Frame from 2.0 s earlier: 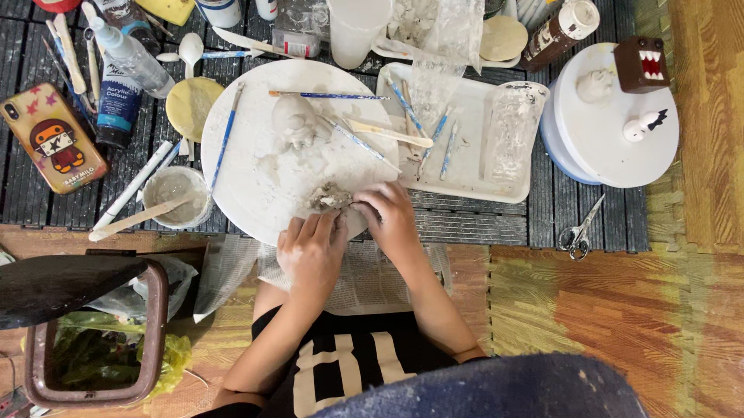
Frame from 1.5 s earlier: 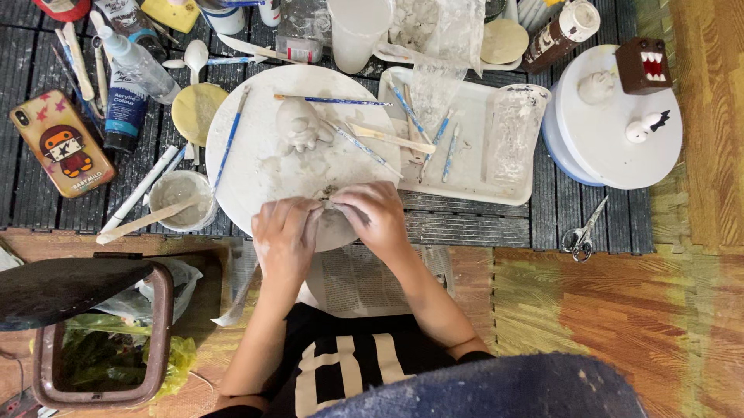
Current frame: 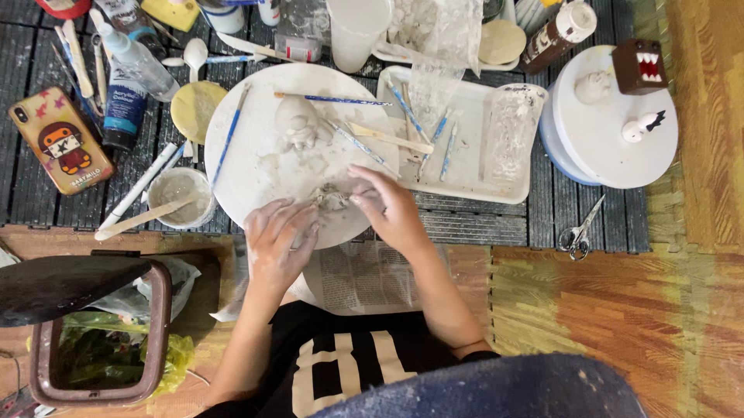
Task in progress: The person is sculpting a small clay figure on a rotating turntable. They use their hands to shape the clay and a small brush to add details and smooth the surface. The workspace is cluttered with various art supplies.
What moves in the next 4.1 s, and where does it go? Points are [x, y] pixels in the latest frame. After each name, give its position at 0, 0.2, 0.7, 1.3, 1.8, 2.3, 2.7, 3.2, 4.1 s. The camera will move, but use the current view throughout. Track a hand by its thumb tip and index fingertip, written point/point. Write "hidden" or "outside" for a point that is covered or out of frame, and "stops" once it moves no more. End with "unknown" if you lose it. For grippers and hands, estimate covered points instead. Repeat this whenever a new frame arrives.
left hand: [314, 226]/[313, 211] [313, 219]/[309, 205] [300, 219]/[298, 201] [318, 218]/[316, 200] [326, 237]/[323, 228] [317, 213]/[314, 206] [315, 208]/[307, 187] [303, 217]/[300, 202] [316, 215]/[315, 191]
right hand: [352, 201]/[351, 172] [351, 211]/[349, 190] [406, 171]/[388, 174] [386, 167]/[369, 179] [377, 191]/[381, 181] [349, 213]/[355, 205] [333, 221]/[342, 217] [335, 203]/[344, 192] [320, 210]/[328, 183]

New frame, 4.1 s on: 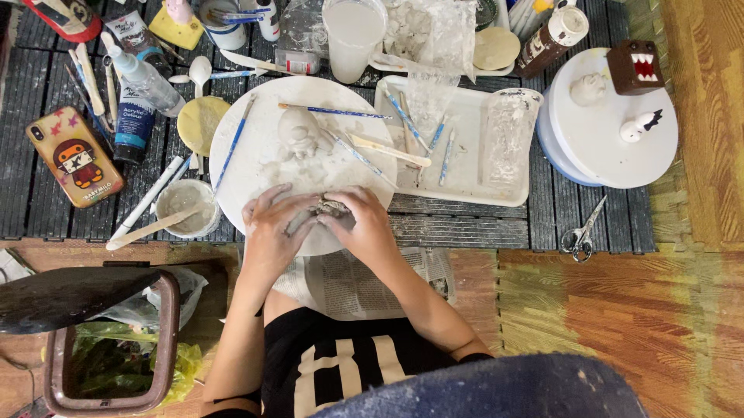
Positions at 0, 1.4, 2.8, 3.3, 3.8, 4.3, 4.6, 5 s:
small lump of grey clay: [330, 207] [339, 193] [333, 191] [324, 203] [333, 204] [349, 216] [360, 185] [334, 192]
left hand: [317, 224]/[315, 200] [335, 210]/[326, 182] [332, 214]/[322, 193] [303, 215]/[307, 194] [306, 210]/[308, 190] [306, 214]/[306, 193] [317, 216]/[306, 186] [327, 221]/[316, 201]
right hand: [320, 218]/[328, 192] [342, 201]/[340, 183] [336, 202]/[337, 184] [314, 216]/[324, 180] [320, 207]/[324, 196] [337, 221]/[342, 213] [362, 188]/[358, 168] [336, 207]/[332, 177]

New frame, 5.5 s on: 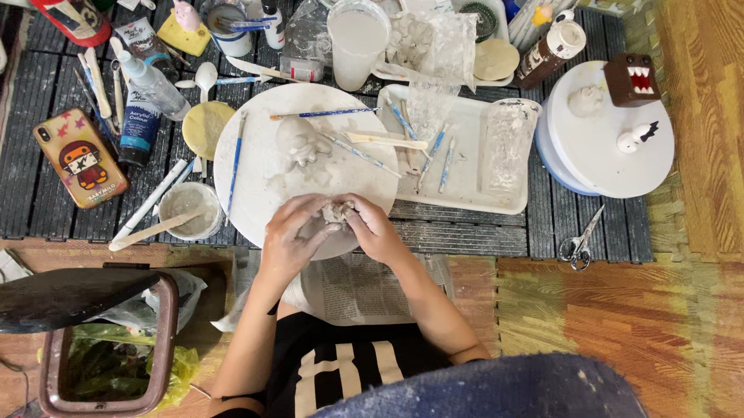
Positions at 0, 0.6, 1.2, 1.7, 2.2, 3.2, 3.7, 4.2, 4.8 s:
left hand: [334, 229]/[328, 198] [339, 226]/[332, 209] [340, 228]/[335, 202] [341, 224]/[335, 200] [337, 221]/[333, 202] [338, 225]/[331, 205] [334, 220]/[325, 202] [341, 222]/[329, 209] [283, 220]/[280, 207]
right hand: [346, 212]/[335, 200] [345, 212]/[338, 201] [347, 209]/[339, 191] [355, 218]/[340, 183] [347, 209]/[342, 197] [338, 222]/[336, 191] [350, 207]/[341, 194] [350, 200]/[344, 198] [381, 199]/[357, 169]

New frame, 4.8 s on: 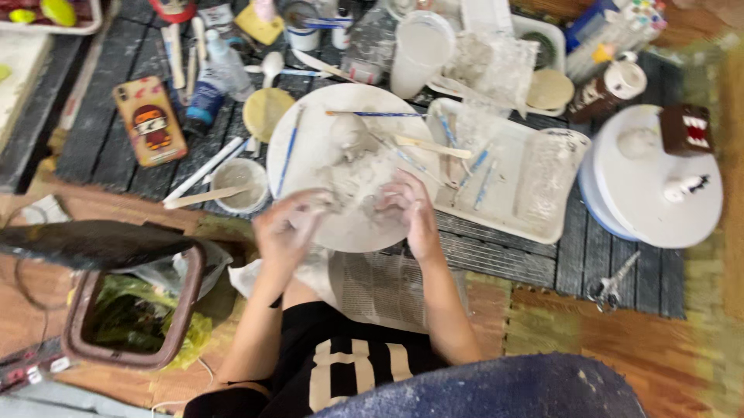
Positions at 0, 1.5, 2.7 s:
small lump of grey clay: [381, 203] [367, 214] [377, 199]
left hand: [322, 209]/[321, 197] [287, 200]/[292, 191] [365, 216]/[370, 192]
right hand: [417, 201]/[396, 171] [382, 215]/[369, 201] [379, 212]/[378, 185]

